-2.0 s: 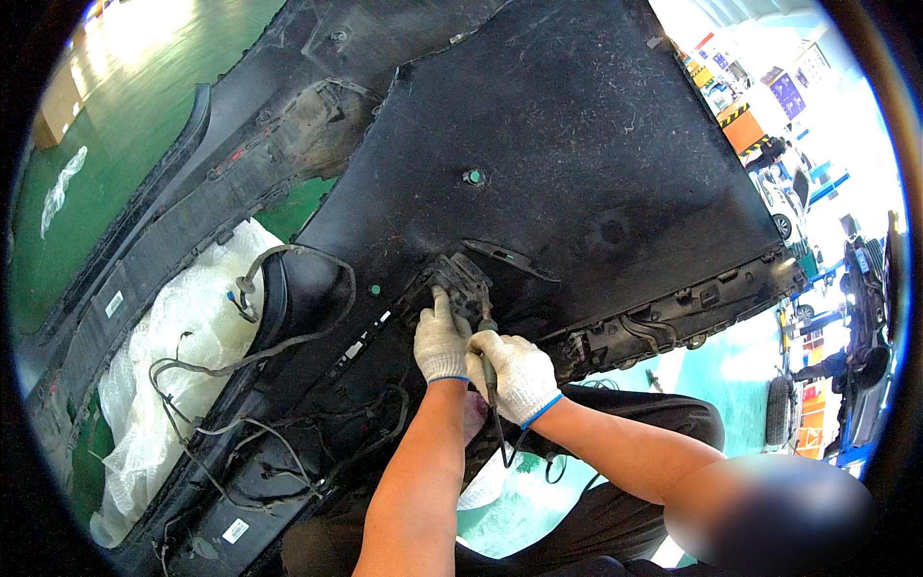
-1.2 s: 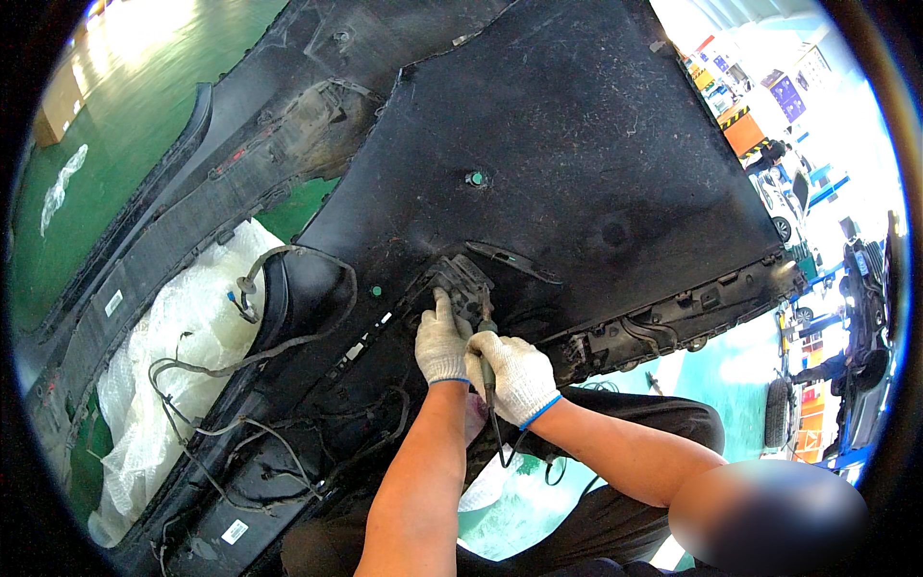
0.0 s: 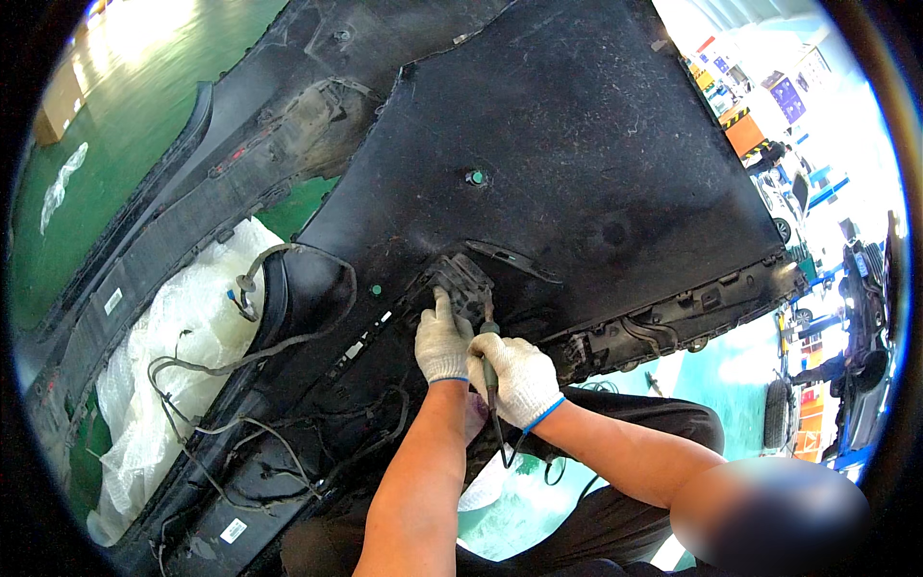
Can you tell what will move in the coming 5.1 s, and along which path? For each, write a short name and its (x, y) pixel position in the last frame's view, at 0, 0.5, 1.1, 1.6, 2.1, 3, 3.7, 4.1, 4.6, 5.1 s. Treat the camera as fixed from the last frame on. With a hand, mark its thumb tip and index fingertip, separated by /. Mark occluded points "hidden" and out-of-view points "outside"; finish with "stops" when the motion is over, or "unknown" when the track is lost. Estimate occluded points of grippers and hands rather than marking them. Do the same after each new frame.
left hand: (460, 321)/(435, 288) (462, 319)/(436, 287) (459, 298)/(445, 316) (457, 299)/(444, 312) (459, 323)/(435, 288) (458, 309)/(438, 300) (456, 294)/(447, 314) (460, 313)/(439, 295) (462, 319)/(434, 290) (461, 309)/(438, 301)

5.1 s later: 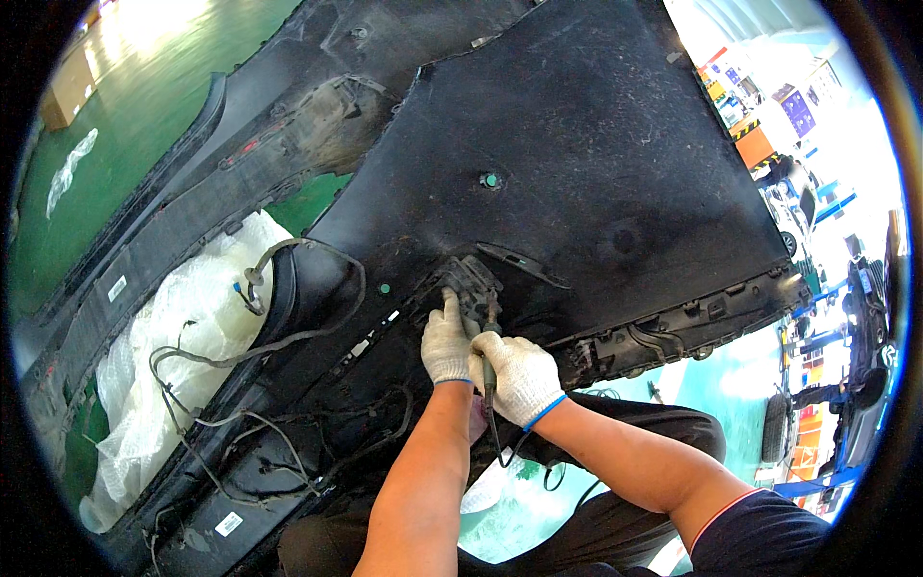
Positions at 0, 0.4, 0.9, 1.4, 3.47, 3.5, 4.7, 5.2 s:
green-handled corded soldering iron: (489, 358) (492, 356) (492, 354) (543, 304) (402, 219) (403, 220) (410, 222) (407, 229)
left hand: (470, 311)/(448, 301) (471, 319)/(449, 290) (474, 315)/(451, 299) (470, 320)/(447, 286) stops
right hand: (477, 359)/(481, 346) (478, 357)/(482, 346) (478, 356)/(483, 344) (528, 317)/(524, 284) (404, 244)/(413, 227) (404, 243)/(414, 226) (407, 244)/(415, 229) (408, 252)/(415, 234)

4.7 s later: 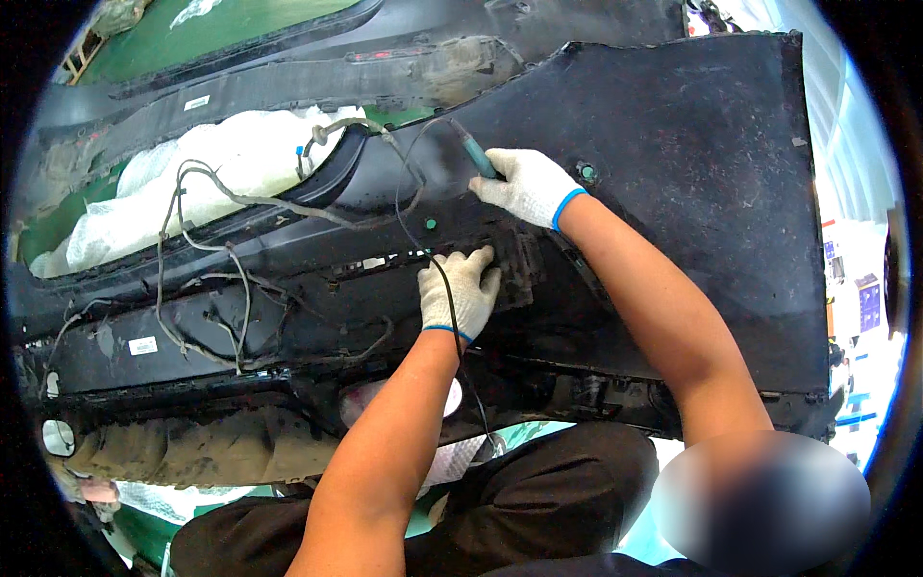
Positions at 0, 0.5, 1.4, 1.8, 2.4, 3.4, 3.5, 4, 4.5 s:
left hand: (495, 273)/(485, 253) (495, 273)/(485, 252) (494, 273)/(484, 252) (494, 273)/(484, 253) (494, 273)/(485, 253) (506, 268)/(495, 246) (506, 267)/(503, 241) (512, 276)/(517, 244) (512, 276)/(519, 244)
right hand: (472, 184)/(487, 179) (469, 192)/(485, 184) (474, 181)/(486, 168) (478, 180)/(490, 168) (480, 180)/(486, 167) (480, 181)/(486, 167) (478, 177)/(487, 165) (486, 182)/(493, 167) (491, 183)/(494, 170)

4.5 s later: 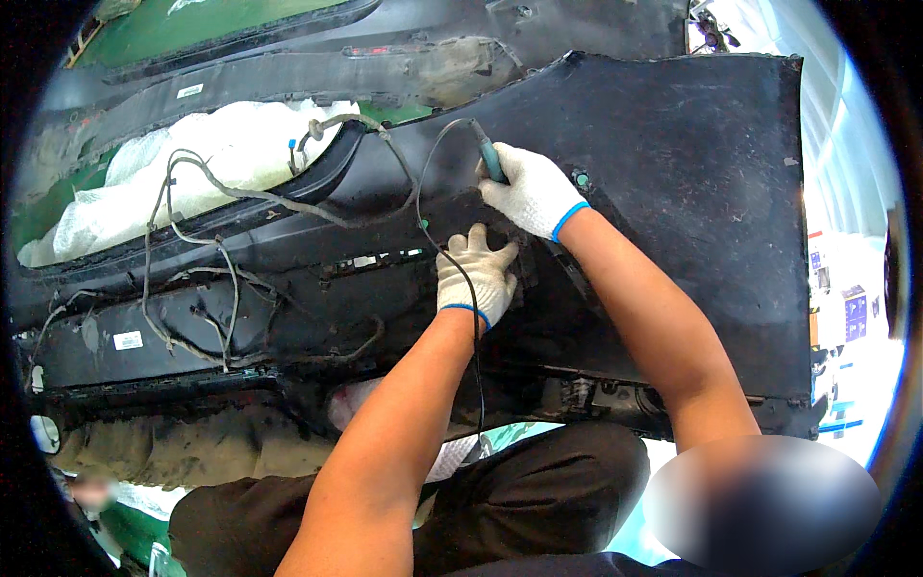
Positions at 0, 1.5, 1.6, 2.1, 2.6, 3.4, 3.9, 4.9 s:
left hand: (503, 278)/(511, 246) (520, 259)/(510, 252) stops

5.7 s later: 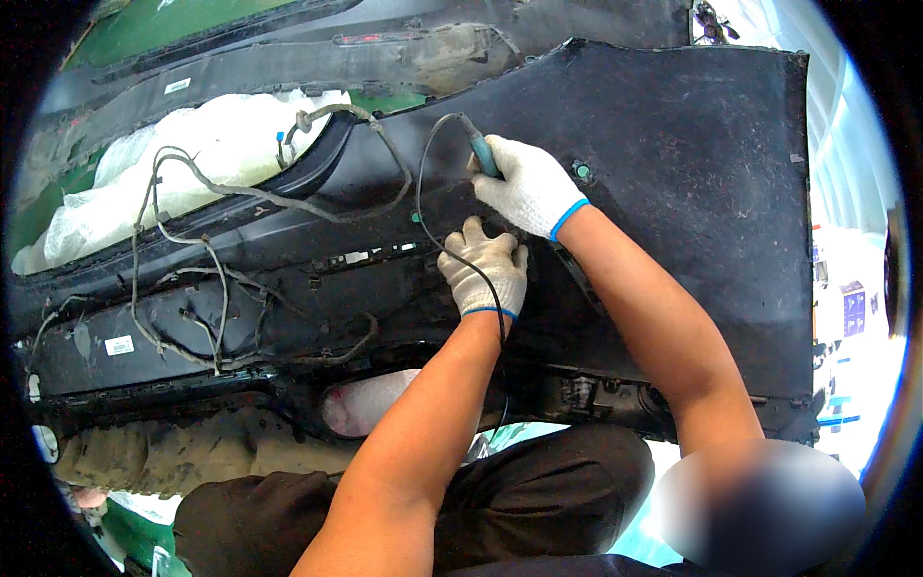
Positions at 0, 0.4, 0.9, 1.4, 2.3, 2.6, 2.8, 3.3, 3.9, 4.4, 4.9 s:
green-handled corded soldering iron: (487, 164) (485, 169) (482, 165) (482, 169) (484, 168) (483, 168) (482, 169) (485, 167) (494, 151) (500, 154) (485, 145)
right hand: (479, 181)/(482, 168) (476, 185)/(480, 172) (474, 183)/(477, 168) (476, 185)/(476, 171) (474, 184)/(476, 171) (473, 187)/(475, 172) (473, 188)/(476, 173) (477, 185)/(478, 171) (476, 166)/(480, 151) (472, 163)/(476, 144) (460, 155)/(464, 132)

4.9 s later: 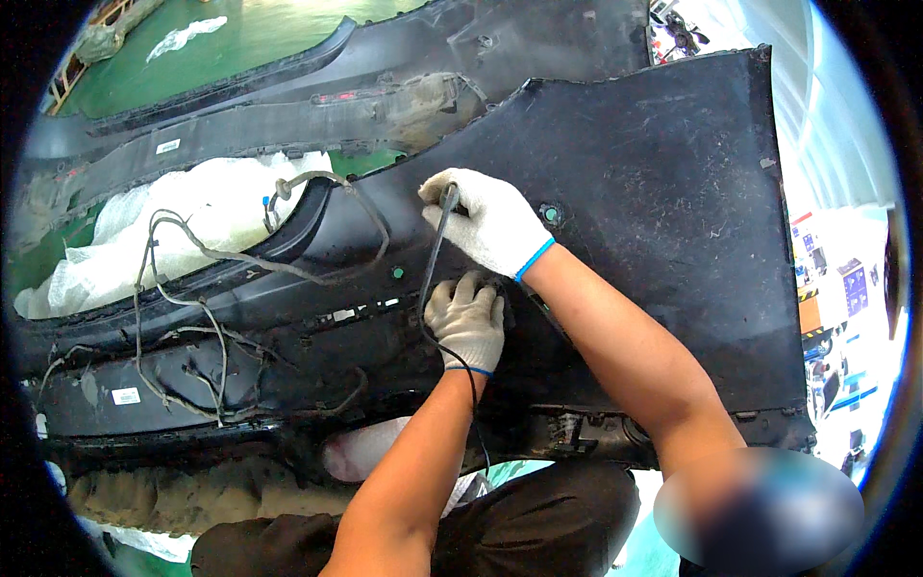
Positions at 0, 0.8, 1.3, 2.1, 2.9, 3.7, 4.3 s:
green-handled corded soldering iron: (453, 202) (449, 199) (444, 200) (531, 218) (511, 235) (509, 234) (517, 229)
left hand: (497, 302)/(490, 293) (496, 302)/(497, 293) (494, 315)/(485, 286) (506, 339)/(514, 311) stops
right hand: (430, 214)/(431, 192) (426, 210)/(425, 188) (423, 214)/(427, 194) (500, 229)/(508, 217) (491, 250)/(495, 239) (489, 248)/(491, 237) (494, 242)/(498, 232)

